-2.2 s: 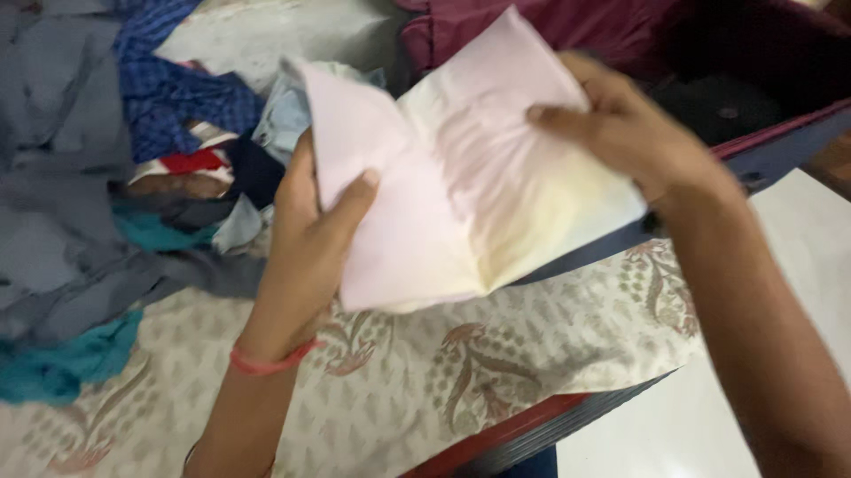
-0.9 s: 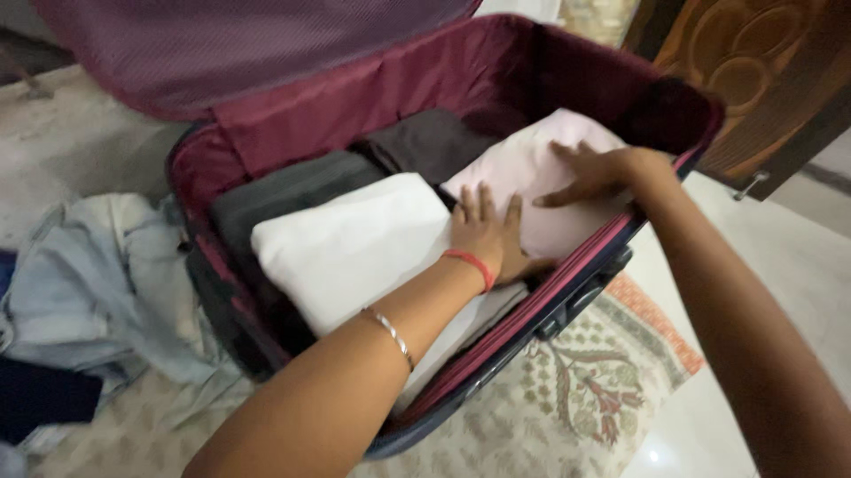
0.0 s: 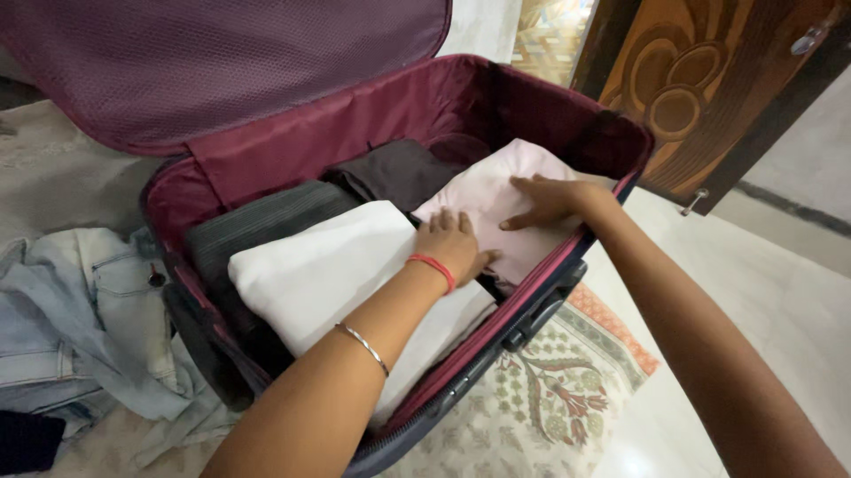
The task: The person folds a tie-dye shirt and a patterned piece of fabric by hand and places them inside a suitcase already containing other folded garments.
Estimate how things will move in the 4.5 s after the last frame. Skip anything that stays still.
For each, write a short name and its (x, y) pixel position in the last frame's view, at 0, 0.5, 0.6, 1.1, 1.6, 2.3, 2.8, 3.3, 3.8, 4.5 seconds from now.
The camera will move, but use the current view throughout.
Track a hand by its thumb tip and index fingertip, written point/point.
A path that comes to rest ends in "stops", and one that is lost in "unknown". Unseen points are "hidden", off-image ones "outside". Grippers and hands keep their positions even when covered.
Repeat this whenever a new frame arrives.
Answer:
pink tie-dye shirt: (512, 202) (509, 219) (509, 219) (509, 219) (509, 219) hidden hidden hidden hidden hidden
left hand: (497, 253)/(460, 209) (391, 268)/(380, 212) (347, 279)/(335, 216) outside outside outside outside outside outside outside
right hand: (505, 234)/(516, 182) (403, 269)/(408, 238) (348, 288)/(352, 252) outside outside outside outside outside outside outside

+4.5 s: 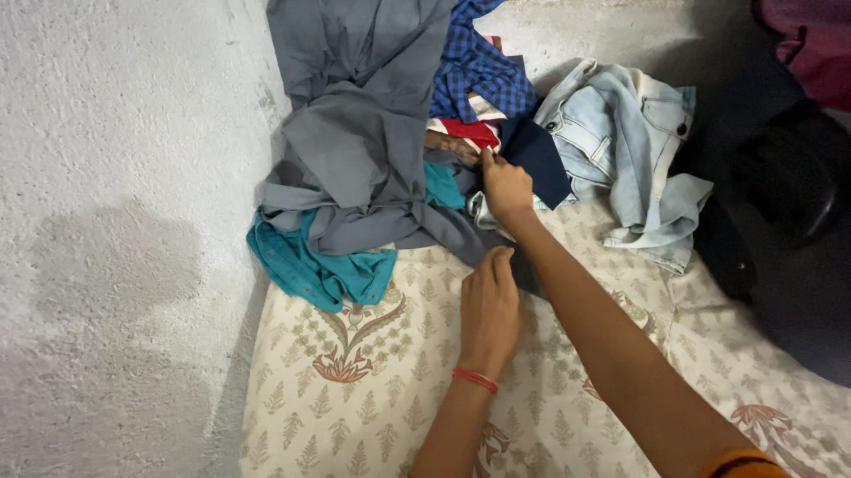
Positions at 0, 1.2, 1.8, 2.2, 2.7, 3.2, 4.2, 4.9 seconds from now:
red, purple and brown floral patterned fabric: (461, 138) (523, 155) (515, 239) (550, 241) (553, 298) (568, 360) (570, 357) (547, 337)
blue checked shirt: (479, 77) (479, 77) (479, 77) (479, 77) (479, 77) (476, 130) stops
left hand: (507, 282)/(507, 246) (497, 264)/(479, 233) (462, 247)/(447, 216) (546, 303)/(559, 281) (595, 346)/(566, 306) (560, 313)/(548, 316) (511, 277)/(503, 266) (432, 239)/(424, 226)
right hand: (492, 169)/(488, 153) (585, 149)/(560, 173) (552, 360)/(553, 359) (572, 249)/(564, 235) (567, 332)/(547, 331) (464, 209)/(495, 169) (516, 229)/(496, 209) (632, 315)/(632, 306)

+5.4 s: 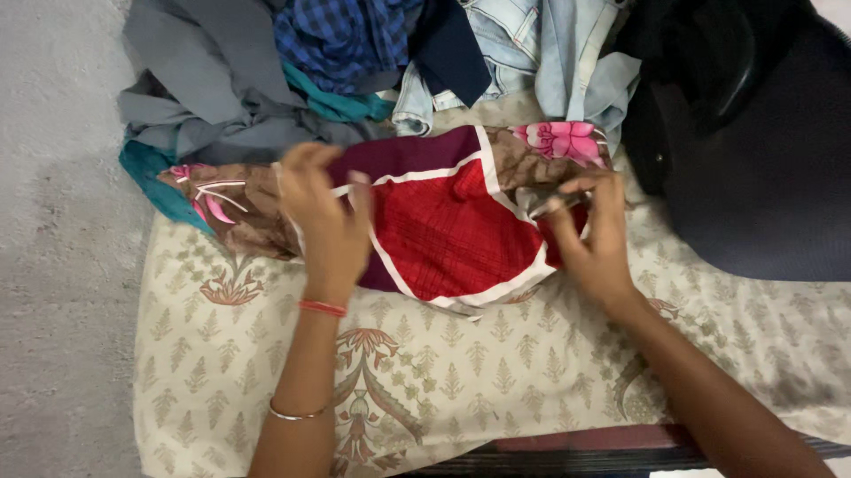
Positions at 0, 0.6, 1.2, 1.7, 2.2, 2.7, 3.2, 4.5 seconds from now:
red, purple and brown floral patterned fabric: (412, 219) (420, 226) (407, 232) (414, 225) (429, 223) (401, 64) (414, 199) (459, 221)
left hand: (361, 176)/(333, 154) (363, 179)/(332, 143) (379, 189)/(360, 174) (347, 179)/(337, 162) (348, 173)/(361, 173) (272, 113)/(221, 62) (388, 310)/(390, 298) (369, 310)/(371, 311)
right hand: (554, 205)/(568, 189) (575, 197)/(576, 184) (567, 236)/(547, 211) (606, 191)/(631, 177) (587, 211)/(574, 197) (681, 110)/(693, 63) (585, 317)/(591, 265) (783, 243)/(697, 258)

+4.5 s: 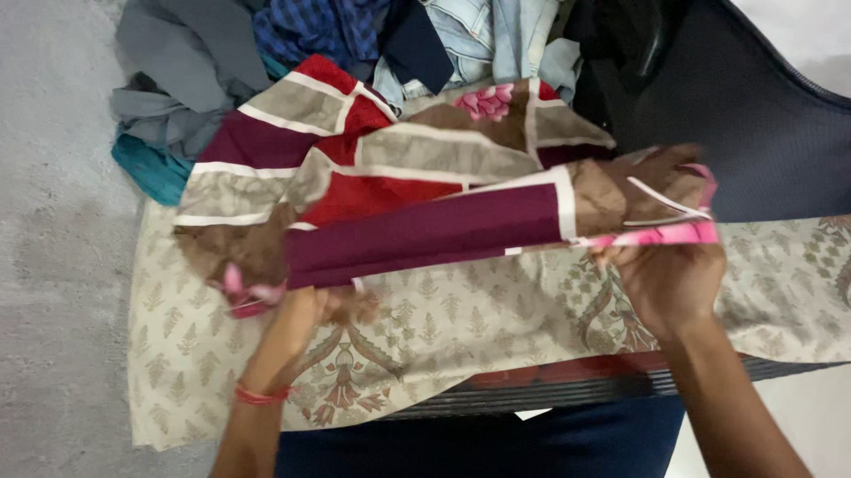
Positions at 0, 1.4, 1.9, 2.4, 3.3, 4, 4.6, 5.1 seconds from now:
red, purple and brown floral patterned fabric: (412, 193) (363, 213) (363, 215) (376, 234) (354, 255) (354, 254) (350, 256) (358, 267)
left hand: (337, 282)/(341, 284) (297, 339)/(273, 294) (419, 311)/(426, 287) (480, 224)/(466, 197) (477, 218)/(462, 183) (464, 230)/(454, 211) (371, 146)/(374, 141) (340, 202)/(323, 209)
right hand: (695, 193)/(625, 213) (602, 288)/(563, 252) (613, 289)/(597, 269) (549, 200)/(538, 187) (483, 161)/(501, 137) (500, 278)/(497, 278) (456, 285)/(447, 276) (475, 313)/(461, 307)

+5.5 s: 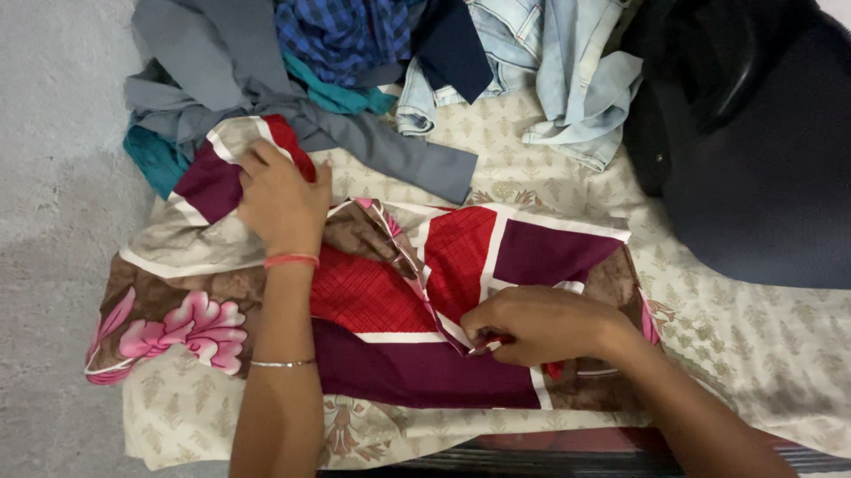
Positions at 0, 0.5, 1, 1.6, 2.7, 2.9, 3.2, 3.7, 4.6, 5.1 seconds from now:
red, purple and brown floral patterned fabric: (366, 285) (370, 261) (378, 275) (389, 277) (378, 266) (375, 256) (382, 241) (455, 215) (396, 201) (417, 231)
left hand: (316, 171)/(267, 154) (93, 173)/(74, 173) (147, 185)/(140, 188) (405, 214)/(417, 192) (407, 361)/(407, 344) (396, 335)/(398, 315) (367, 277)/(379, 252) (300, 156)/(303, 119) (403, 267)/(406, 261) (404, 294)/(417, 254)
right hand: (502, 356)/(490, 347) (585, 180)/(606, 147) (617, 175)/(603, 162) (648, 231)/(633, 210) (625, 401)/(622, 345) (660, 355)/(655, 328) (732, 262)/(716, 246) outside (664, 279)/(657, 260) (669, 306)/(641, 285)

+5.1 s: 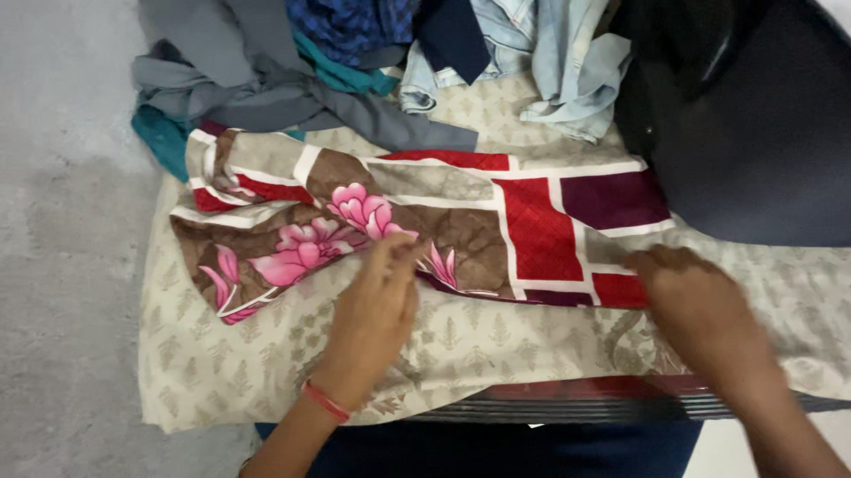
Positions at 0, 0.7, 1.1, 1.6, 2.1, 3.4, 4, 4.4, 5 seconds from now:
red, purple and brown floral patterned fabric: (419, 226) (409, 235) (424, 248) (401, 265) (415, 265) (397, 249) (412, 304) (388, 150) (380, 200)
left hand: (412, 286)/(423, 247) (148, 344)/(177, 328) (205, 213)/(193, 212) (74, 258)/(86, 270) (150, 326)/(137, 316) (70, 221)/(12, 190) (158, 305)/(181, 298) (48, 73)/(76, 51) (9, 277)/(44, 274)
right hand: (659, 283)/(632, 265) (511, 317)/(491, 279) (435, 296)/(455, 278) (451, 278)/(451, 287) (451, 335)/(451, 292) (545, 320)/(549, 279) (667, 295)/(682, 256) (738, 19)/(605, 17) (681, 269)/(661, 235)

